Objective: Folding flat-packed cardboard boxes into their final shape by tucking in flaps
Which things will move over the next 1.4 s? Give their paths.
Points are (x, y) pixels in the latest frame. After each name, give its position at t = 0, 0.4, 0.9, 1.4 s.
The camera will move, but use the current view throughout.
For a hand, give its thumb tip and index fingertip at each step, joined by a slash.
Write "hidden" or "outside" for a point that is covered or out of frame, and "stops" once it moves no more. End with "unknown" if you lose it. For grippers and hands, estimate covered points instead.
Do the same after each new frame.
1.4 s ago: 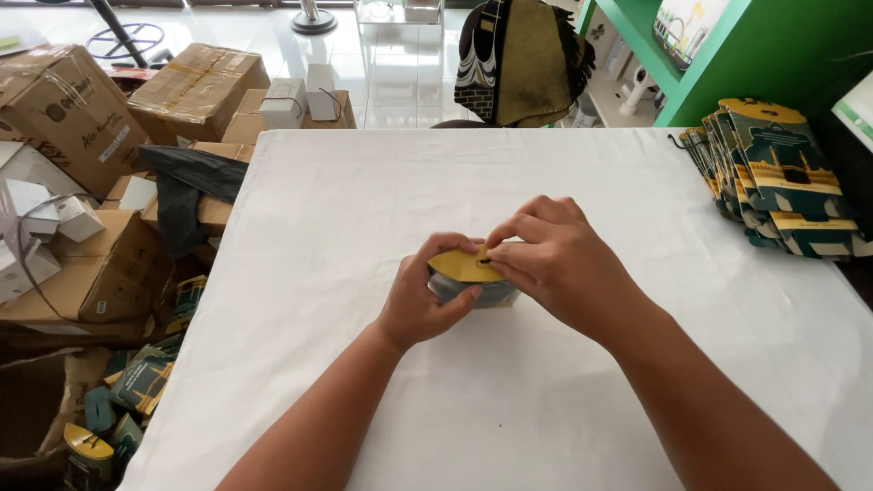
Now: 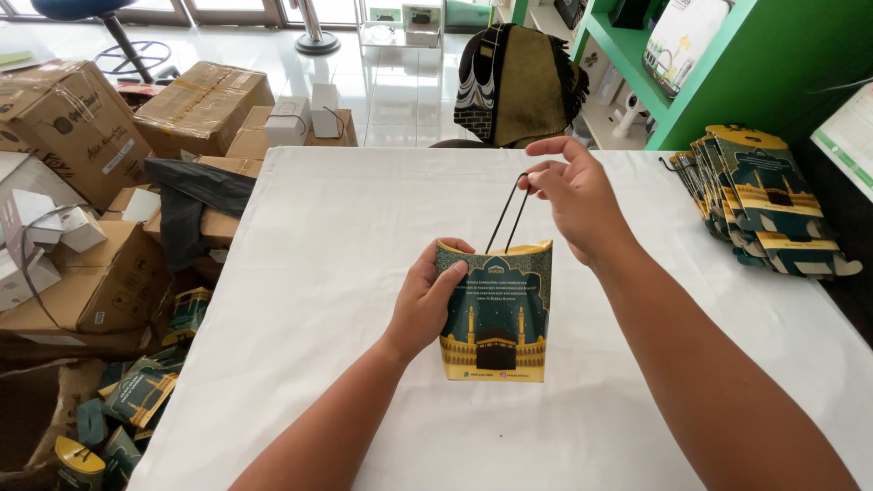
green and yellow cardboard gift box with cord handle: (494, 312) (470, 278) (493, 261) (478, 275)
left hand: (461, 264)/(473, 256) (452, 253)/(434, 234) (453, 248)/(429, 235) (464, 260)/(481, 266)
right hand: (536, 177)/(529, 154) (488, 277)/(515, 212) (488, 319)/(532, 268) (472, 357)/(472, 299)

